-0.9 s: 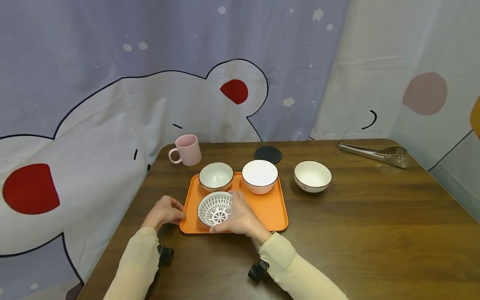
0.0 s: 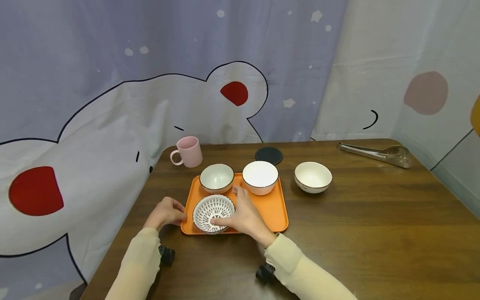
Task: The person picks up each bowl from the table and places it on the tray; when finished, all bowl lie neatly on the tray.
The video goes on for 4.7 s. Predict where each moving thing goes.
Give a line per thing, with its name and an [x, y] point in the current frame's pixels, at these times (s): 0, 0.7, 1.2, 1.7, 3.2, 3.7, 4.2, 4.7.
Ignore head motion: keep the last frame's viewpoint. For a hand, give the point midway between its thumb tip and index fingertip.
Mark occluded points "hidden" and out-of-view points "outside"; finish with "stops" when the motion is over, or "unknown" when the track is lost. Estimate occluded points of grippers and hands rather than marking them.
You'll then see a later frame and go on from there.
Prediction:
right hand: [220, 202] [239, 194] [251, 193] [264, 191] [307, 171] [312, 173] [309, 175] [309, 177]

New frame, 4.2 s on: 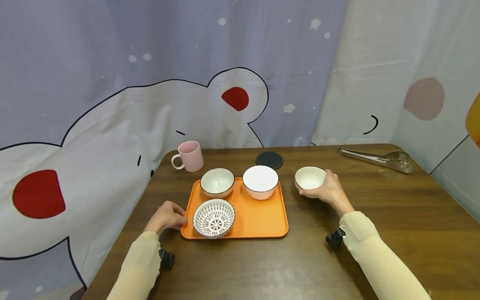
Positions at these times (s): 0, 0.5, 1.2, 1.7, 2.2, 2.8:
cream bowl with thin dark rim: [312, 182] [313, 182] [313, 183] [310, 184] [303, 189] [292, 197]
right hand: [309, 180] [309, 181] [310, 182] [307, 183] [302, 189] [291, 198]

